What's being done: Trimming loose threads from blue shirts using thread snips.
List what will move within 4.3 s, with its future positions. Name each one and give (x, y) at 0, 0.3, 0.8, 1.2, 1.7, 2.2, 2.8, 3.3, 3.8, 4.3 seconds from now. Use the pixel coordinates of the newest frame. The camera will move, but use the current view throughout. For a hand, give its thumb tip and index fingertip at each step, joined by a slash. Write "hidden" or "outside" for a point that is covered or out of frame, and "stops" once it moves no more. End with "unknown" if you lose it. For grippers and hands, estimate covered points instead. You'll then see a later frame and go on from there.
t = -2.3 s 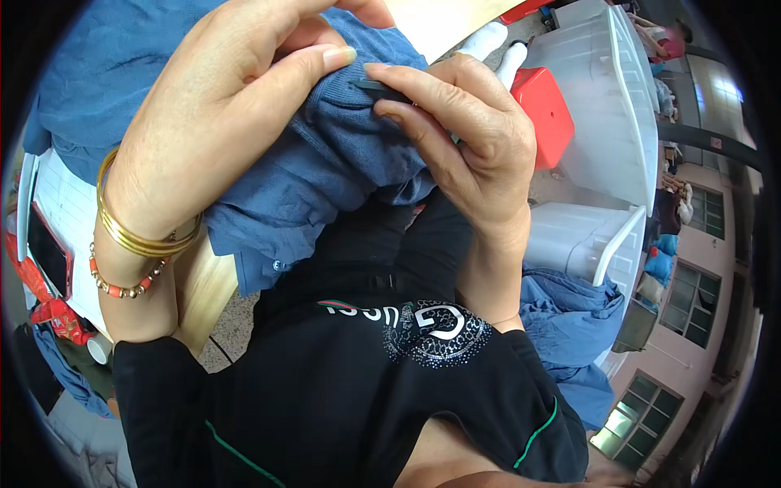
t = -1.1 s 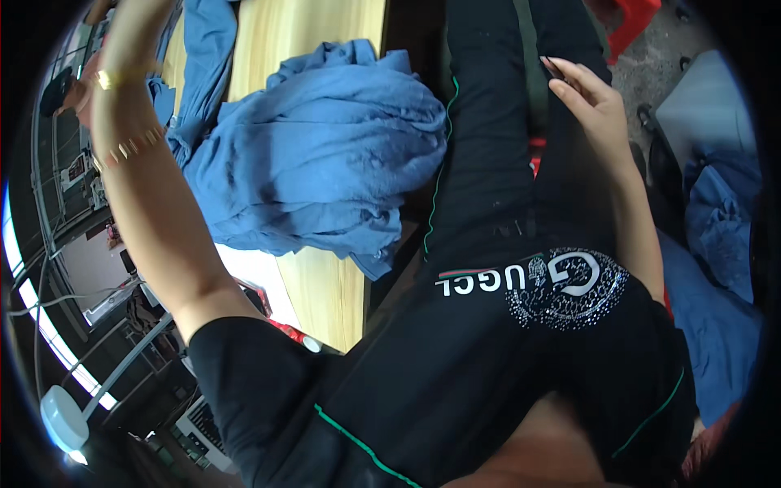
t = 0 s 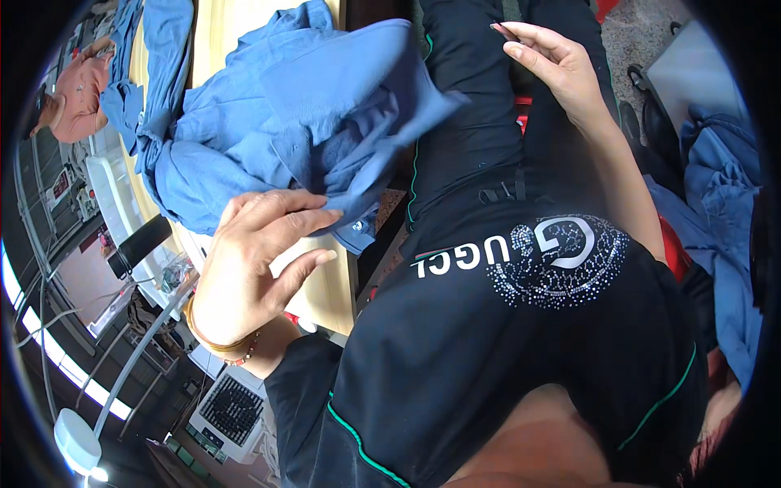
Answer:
black thread snips: (508, 34) (497, 48) (375, 103) (340, 95) (327, 103) (336, 100) outside outside outside (317, 63)
blue shirt: (323, 116) (326, 118) (312, 132) (311, 131) (313, 137) (318, 139) (305, 129) (275, 109) (292, 124) (297, 139)
left hand: (312, 248)/(322, 215) (289, 155)/(266, 157) (279, 130)/(275, 119) (285, 119)/(270, 97) (289, 117)/(262, 84) (298, 117)/(274, 78) (269, 146)/(258, 131) (267, 127)/(221, 103) (269, 113)/(278, 98) (270, 109)/(283, 102)
right hand: (512, 50)/(500, 27) (499, 65)/(484, 40) (392, 115)/(341, 75) (353, 90)/(308, 72) (358, 113)/(320, 74) (376, 85)/(344, 69) (348, 50)/(351, 37) outside (327, 10)/outside (343, 77)/(288, 55)

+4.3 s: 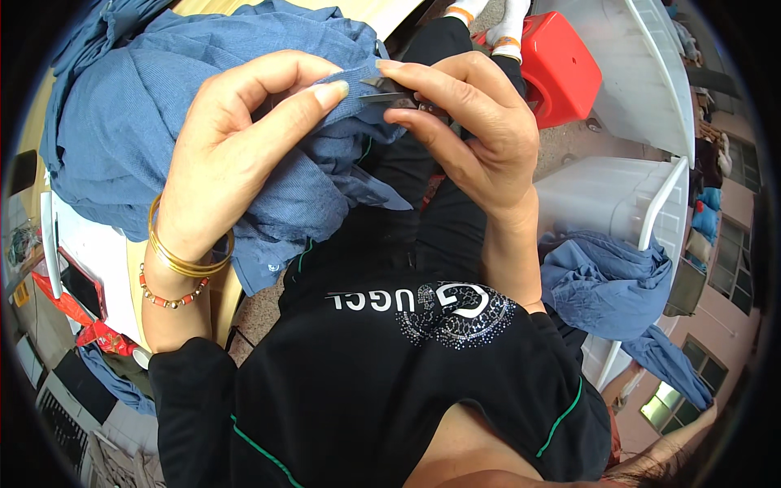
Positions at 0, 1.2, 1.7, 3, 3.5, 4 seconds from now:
black thread snips: (400, 96) (434, 58) (349, 95) (478, 148) (444, 139) (483, 129)
blue shirt: (311, 146) (305, 146) (291, 161) outside stops
blue shirt: hidden hidden hidden (311, 144) (262, 175) (266, 91)
left hand: (334, 100)/(341, 103) (287, 97)/(304, 69) (280, 90)/(304, 62) (397, 29)/outside (222, 130)/(256, 94) (200, 75)/(217, 57)
right hand: (398, 121)/(395, 71) (392, 65)/(400, 41) (350, 115)/(333, 70) (463, 149)/(472, 123) (444, 154)/(444, 130) (484, 144)/(483, 123)

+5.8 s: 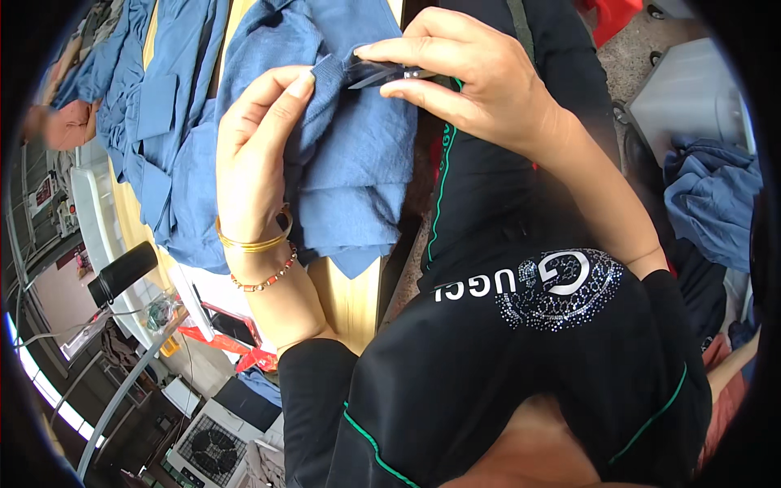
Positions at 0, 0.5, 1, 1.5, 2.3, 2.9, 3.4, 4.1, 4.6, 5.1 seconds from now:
black thread snips: (386, 74) (351, 82) (384, 60) (394, 61) (316, 98) (317, 105) (319, 103) (316, 102) (326, 83) outside
blue shirt: (311, 85) (294, 98) (283, 111) (278, 149) (245, 176) (252, 176) (255, 175) (269, 169) (229, 183) (113, 143)
left hand: (309, 88)/(323, 72) (300, 85)/(323, 76) (299, 94)/(322, 80) (291, 123)/(301, 92) (261, 136)/(276, 119) (265, 131)/(279, 113) (262, 130)/(278, 109) (265, 127)/(280, 106) (229, 137)/(238, 118) (207, 126)/(166, 132)
right hand: (397, 77)/(378, 48) (364, 73)/(333, 53) (351, 97)/(338, 54) (353, 118)/(313, 83) (333, 123)/(274, 89) (347, 116)/(287, 90) (345, 120)/(294, 96) (349, 103)/(291, 93) (293, 129)/(285, 108) outside

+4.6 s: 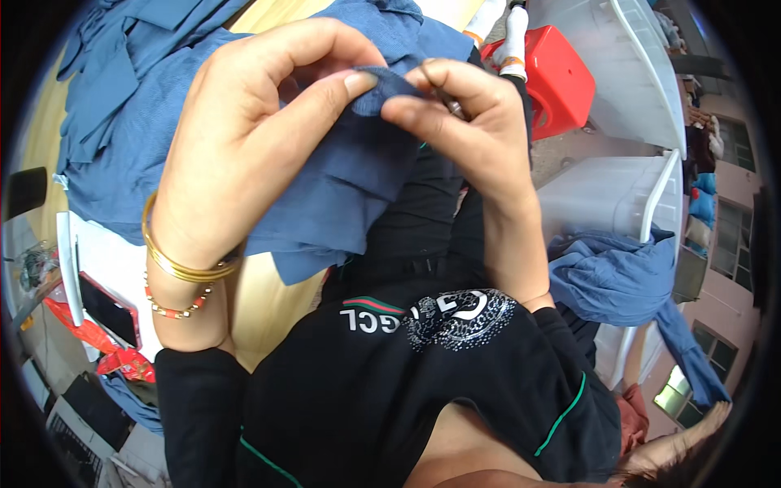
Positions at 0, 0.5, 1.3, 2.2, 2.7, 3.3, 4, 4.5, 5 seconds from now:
black thread snips: (449, 102) outside (544, 45) (361, 41) (347, 40) (350, 49) (510, 67) (580, 132) (543, 131)
blue shirt: (348, 122) outside (340, 17) (319, 44) (316, 48) (316, 49) (352, 50) (300, 15) outside
left hand: (357, 79)/(368, 69) (339, 49)/(298, 12) (286, 24)/outside (286, 25)/(304, 15) (296, 28)/(311, 24) (296, 30)/(313, 21) (316, 85)/(305, 17) outside outside
right hand: (386, 114)/(385, 92) outside (486, 34)/(485, 54) (356, 65)/(352, 5) (358, 64)/(351, 18) (366, 65)/(368, 32) (483, 55)/(496, 21) (570, 136)/(578, 116) (531, 131)/(534, 112)

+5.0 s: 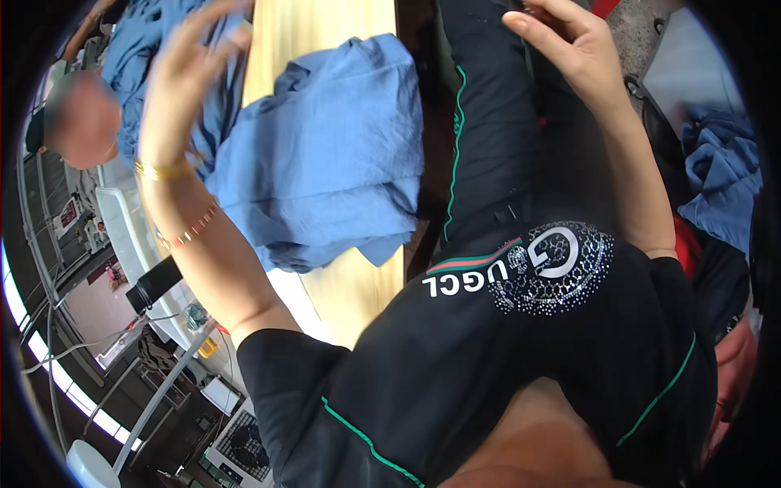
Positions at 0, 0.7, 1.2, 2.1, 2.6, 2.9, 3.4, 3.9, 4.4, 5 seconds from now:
black thread snips: (532, 12) (513, 36) (508, 78) (437, 121) (400, 124) (468, 64) (532, 8) (438, 50) (419, 57) (468, 25)
blue shirt: (323, 152) (299, 224) (335, 171) (345, 145) (337, 140) (336, 131) (373, 109) (359, 124) stops
left hand: (242, 45)/(239, 11) (230, 213)/(219, 191) (278, 227)/(247, 210) (305, 83)/(300, 54) (319, 83)/(304, 45) (243, 92)/(230, 63) (393, 63)/(373, 26) (358, 64)/(374, 48) (371, 66)/(383, 46) (375, 82)/(383, 63)
right hand: (515, 22)/outside (486, 44)/(472, 45) (469, 98)/(455, 80) (399, 185)/(376, 59) (367, 203)/(330, 61) (412, 72)/(405, 52) (474, 28)/(474, 27) (441, 65)/(418, 6) (432, 55)/(410, 17) (436, 62)/(445, 50)

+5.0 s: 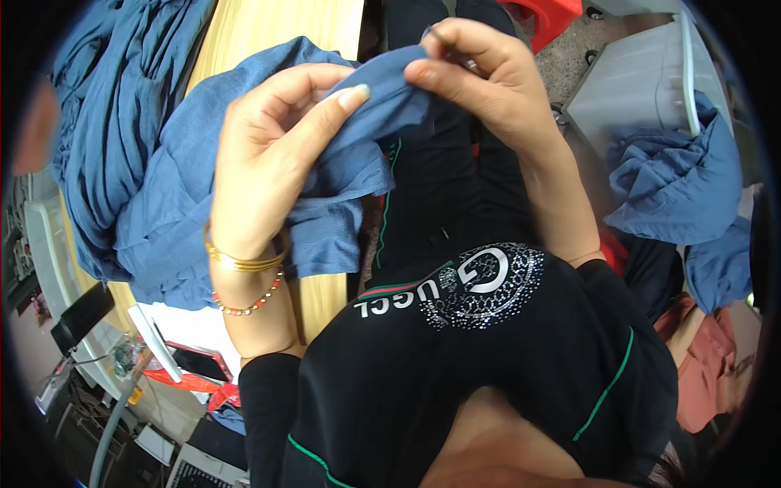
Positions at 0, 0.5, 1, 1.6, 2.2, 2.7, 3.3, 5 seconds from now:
black thread snips: (449, 49) (431, 66) (378, 86) (397, 86) (379, 69) (311, 129) (306, 149) hidden
blue shirt: (317, 140) (292, 149) (297, 156) (294, 162) (277, 159) (276, 166) (279, 179) (116, 82)
left hand: (350, 91)/(357, 74) (303, 98)/(323, 81) (306, 96)/(331, 81) (309, 111)/(328, 92) (256, 131)/(268, 71) (265, 137)/(273, 69) (271, 149)/(281, 81) unknown
right hand: (411, 80)/(420, 69) (398, 92)/(384, 33) (388, 104)/(355, 62) (359, 121)/(351, 95) (350, 84)/(339, 48) (335, 141)/(296, 108) (330, 150)/(310, 131) (542, 25)/outside

